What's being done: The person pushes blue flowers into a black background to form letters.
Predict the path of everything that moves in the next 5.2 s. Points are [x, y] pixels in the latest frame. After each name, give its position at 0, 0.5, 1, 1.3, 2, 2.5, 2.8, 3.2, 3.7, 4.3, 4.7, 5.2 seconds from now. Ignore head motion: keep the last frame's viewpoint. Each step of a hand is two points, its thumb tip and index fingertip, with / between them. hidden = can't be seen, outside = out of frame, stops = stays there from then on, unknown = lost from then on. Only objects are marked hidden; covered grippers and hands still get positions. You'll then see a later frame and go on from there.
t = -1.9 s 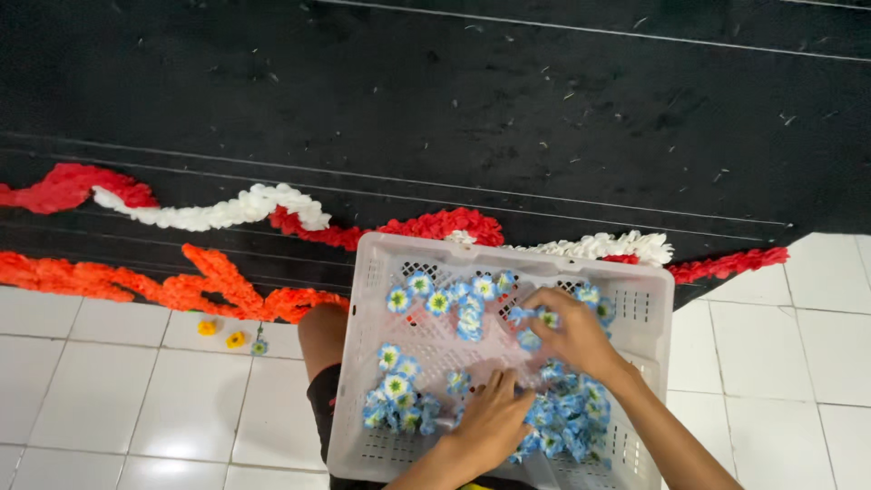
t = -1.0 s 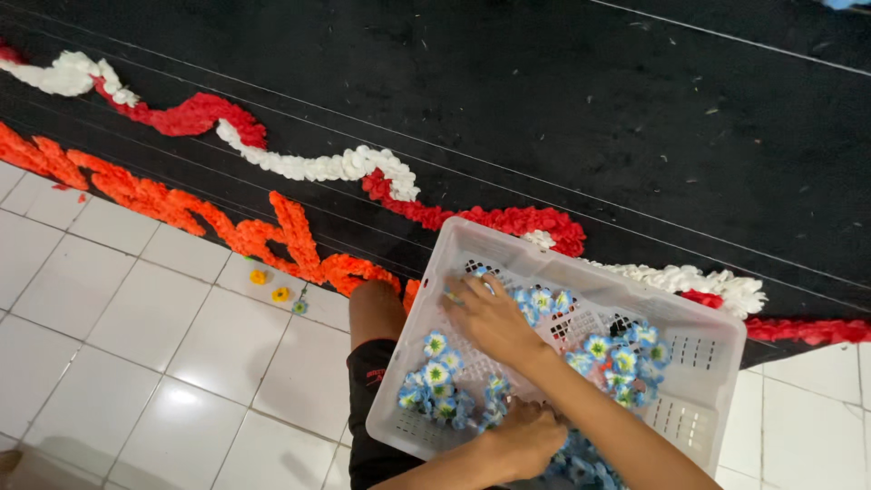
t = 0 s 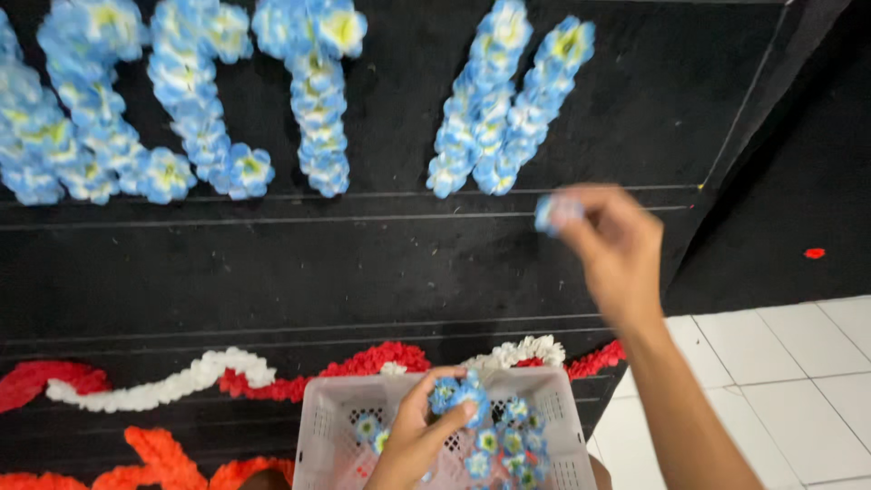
bunch of blue flowers: [459, 399] [481, 281] [503, 238] [497, 257] [471, 277] [481, 282] [448, 275] [469, 280] [495, 277] [497, 276] [498, 278] [500, 270]
blue flower: [557, 214] [583, 33] [564, 15] [571, 21] stops
blue flower: hidden hidden hidden hidden hidden [512, 292] [528, 283] [542, 266] [554, 191] [555, 171] [545, 167] [548, 173]
left hand: [475, 406]/[474, 385] [502, 287]/[498, 271] [519, 250]/[513, 223] [507, 263]/[507, 233] [495, 292]/[486, 256] [511, 300]/[491, 264] [472, 280]/[463, 261] [482, 282]/[476, 265] [506, 280]/[501, 263] [505, 285]/[495, 266] [508, 285]/[499, 270] [518, 282]/[522, 251]
right hand: [553, 221]/[555, 213] [570, 36]/[579, 35] [555, 18]/[594, 71] [547, 257]/[536, 220] [541, 262]/[532, 236] [521, 309]/[515, 296] [531, 290]/[534, 282] [543, 274]/[542, 258] [562, 195]/[553, 192] [559, 176]/[555, 164] [551, 174]/[566, 170] [548, 253]/[552, 245]

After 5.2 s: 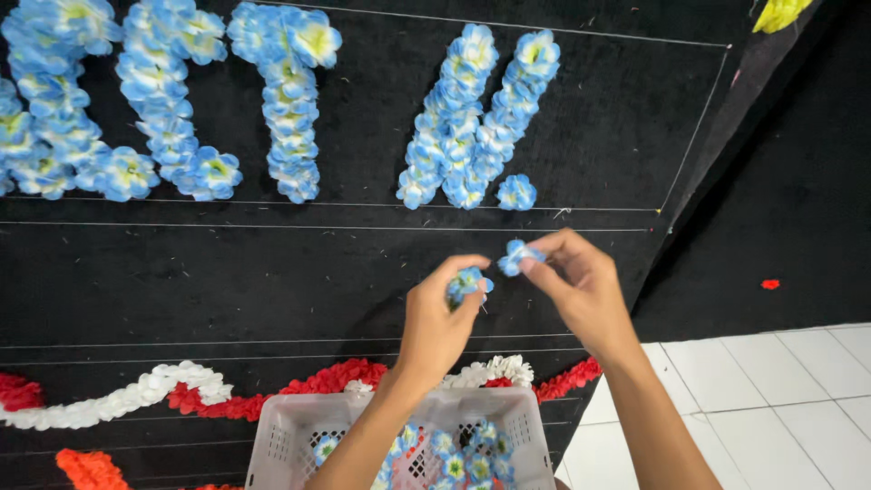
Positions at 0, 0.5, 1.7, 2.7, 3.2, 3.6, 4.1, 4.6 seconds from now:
bunch of blue flowers: [468, 287] hidden [473, 273] [457, 273] [455, 281] [469, 267] [452, 273] [459, 275]
blue flower: [519, 257] [516, 192] [512, 186] [512, 186] hidden hidden hidden hidden
blue flower: hidden hidden [487, 279] [517, 247] [507, 183] [509, 174] [509, 174] hidden
blue flower: hidden hidden hidden hidden hidden hidden [529, 194] [517, 162]
left hand: [485, 300]/[491, 269] [502, 266]/[516, 220] [486, 269]/[478, 260] [463, 268]/[467, 255] [461, 276]/[464, 272] [470, 273]/[475, 255] [459, 288]/[460, 267] [468, 284]/[470, 280]
right hand: [515, 271]/[519, 264] [520, 209]/[518, 207] [493, 295]/[495, 281] [524, 245]/[525, 237] [516, 195]/[516, 189] [503, 215]/[520, 211] [527, 202]/[530, 200] [518, 161]/[524, 171]

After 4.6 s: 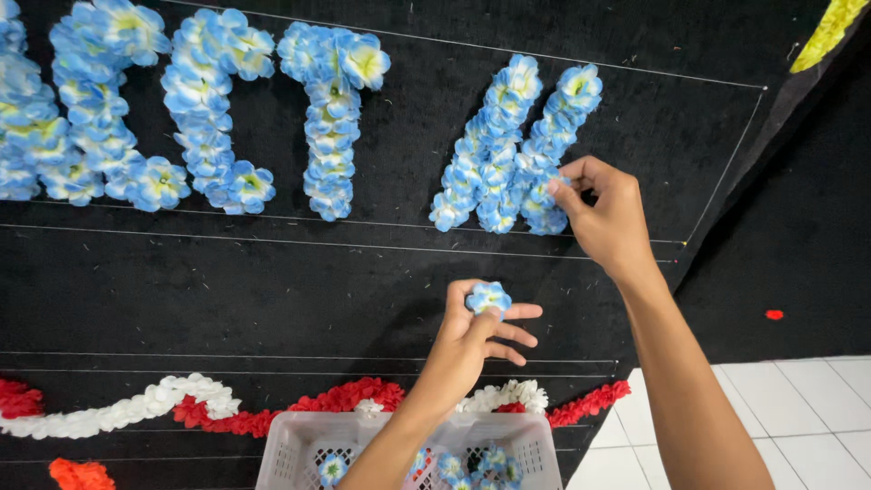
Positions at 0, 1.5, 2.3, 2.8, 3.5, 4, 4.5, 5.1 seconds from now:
blue flower: hidden hidden [510, 314] [586, 175] [507, 365] hidden hidden hidden
left hand: [497, 310]/[497, 305] [476, 471]/[479, 444] [497, 311]/[485, 298] unknown
right hand: [552, 187]/[556, 197] [554, 174]/[575, 218] [522, 324]/[521, 324] [583, 187]/[592, 183] [517, 373]/[516, 367] outside outside outside

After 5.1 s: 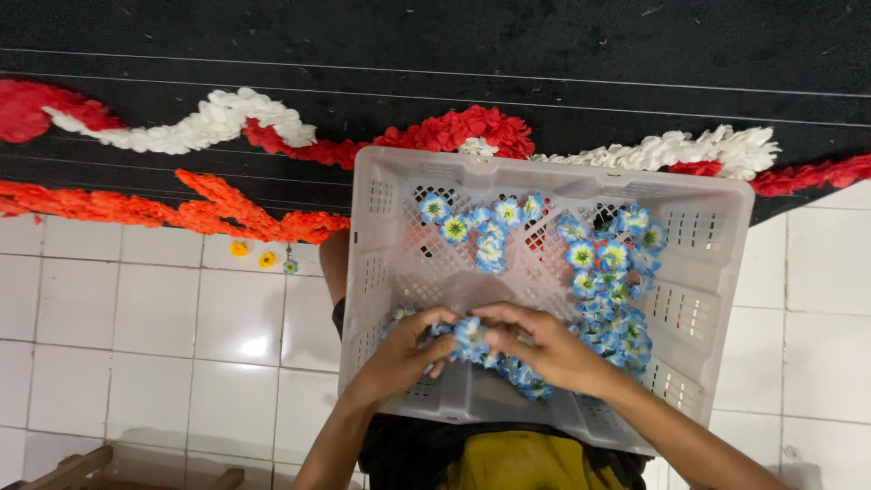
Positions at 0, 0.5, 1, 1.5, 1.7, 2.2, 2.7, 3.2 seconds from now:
blue flower: hidden hidden [518, 309] [520, 296] [521, 289] hidden hidden hidden
left hand: [459, 344]/[465, 338] [475, 295]/[479, 299] [486, 294]/[491, 304] [484, 297]/[504, 293] [479, 297]/[500, 295] [480, 318]/[480, 340] [484, 366]/[460, 321] [543, 383]/[530, 342]
right hand: [492, 348]/[472, 322] [532, 328]/[543, 336] [521, 321]/[521, 322] [516, 324]/[508, 292] [544, 308]/[529, 299] [517, 309]/[506, 287] [464, 267]/[431, 234] [564, 242]/[555, 240]

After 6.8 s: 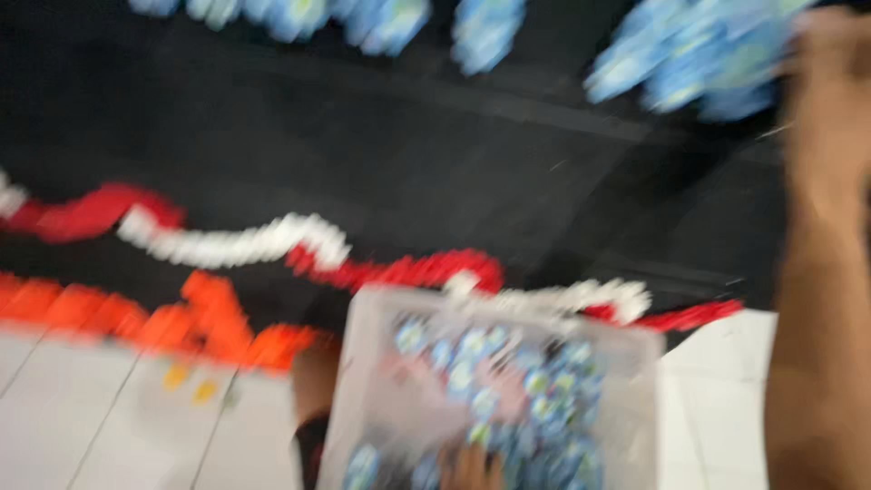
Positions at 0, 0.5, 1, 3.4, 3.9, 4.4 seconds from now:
white plastic basket: [497, 408] [478, 401] [455, 393] hidden [619, 368] [697, 439]

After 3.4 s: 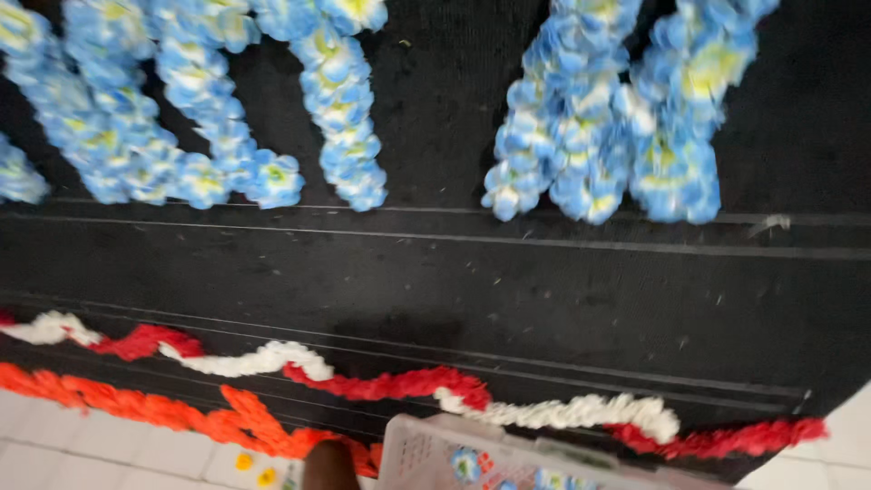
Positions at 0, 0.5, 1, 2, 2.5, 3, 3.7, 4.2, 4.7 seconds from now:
white plastic basket: hidden [664, 482] outside outside stops
blue flower: hidden hidden hidden hidden [851, 399] [825, 286] [790, 203] [786, 188] [786, 188]
bunch of blue flowers: hidden hidden hidden hidden hidden outside [659, 358] [659, 341] [637, 304]
blue flower: hidden hidden hidden hidden hidden hidden hidden [720, 343] [806, 263]

